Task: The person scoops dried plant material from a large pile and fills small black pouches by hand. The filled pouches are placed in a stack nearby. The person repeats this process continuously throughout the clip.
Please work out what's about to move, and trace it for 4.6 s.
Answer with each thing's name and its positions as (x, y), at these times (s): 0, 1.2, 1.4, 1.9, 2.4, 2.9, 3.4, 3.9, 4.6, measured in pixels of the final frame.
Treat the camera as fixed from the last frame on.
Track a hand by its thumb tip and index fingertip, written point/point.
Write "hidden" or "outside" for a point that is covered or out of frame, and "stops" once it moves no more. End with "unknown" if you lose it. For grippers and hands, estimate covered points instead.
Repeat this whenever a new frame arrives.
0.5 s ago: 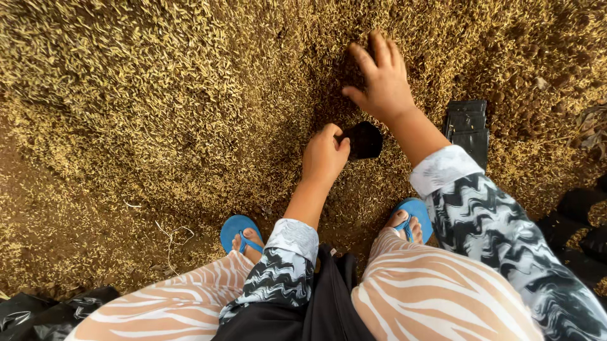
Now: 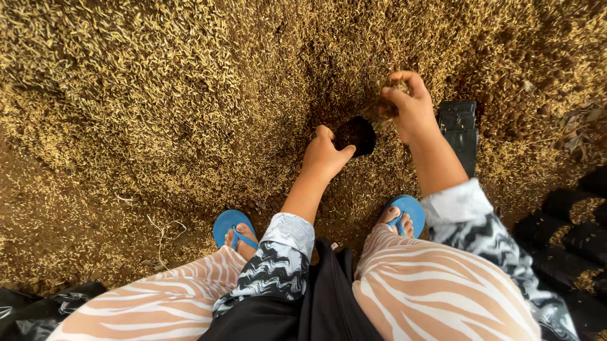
small black plastic pouch: (356, 136) (360, 135) (359, 136) (370, 131) (363, 129) (363, 132) (358, 143) (352, 139) (358, 135)
left hand: (352, 147)/(329, 136) (343, 139)/(341, 141) (344, 138)/(343, 139) (356, 132)/(354, 134) (350, 134)/(348, 136) (352, 139)/(346, 129) (346, 134)/(342, 134) (343, 140)/(338, 127) (346, 129)/(342, 129)
right hand: (385, 92)/(392, 81) (402, 115)/(401, 103) (379, 129)/(376, 120) (380, 157)/(363, 134) (377, 154)/(359, 138) (364, 160)/(359, 154) (370, 152)/(378, 144) (368, 147)/(367, 137) (360, 165)/(353, 135)

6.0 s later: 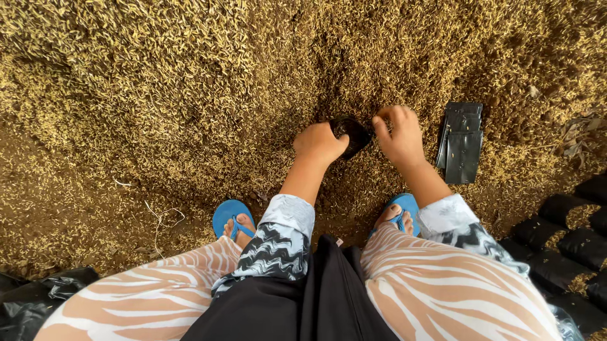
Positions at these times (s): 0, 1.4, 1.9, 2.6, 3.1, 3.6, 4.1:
left hand: (342, 137)/(328, 138) (339, 146)/(332, 148) (338, 148)/(328, 153) (338, 146)/(328, 153) (338, 141)/(333, 139) (338, 142)/(335, 144) (347, 147)/(342, 167)
right hand: (373, 119)/(382, 112) (362, 155)/(345, 130) (419, 96)/(426, 74) (400, 102)/(405, 93) (362, 129)/(352, 122) (358, 166)/(343, 134) (384, 129)/(393, 107)

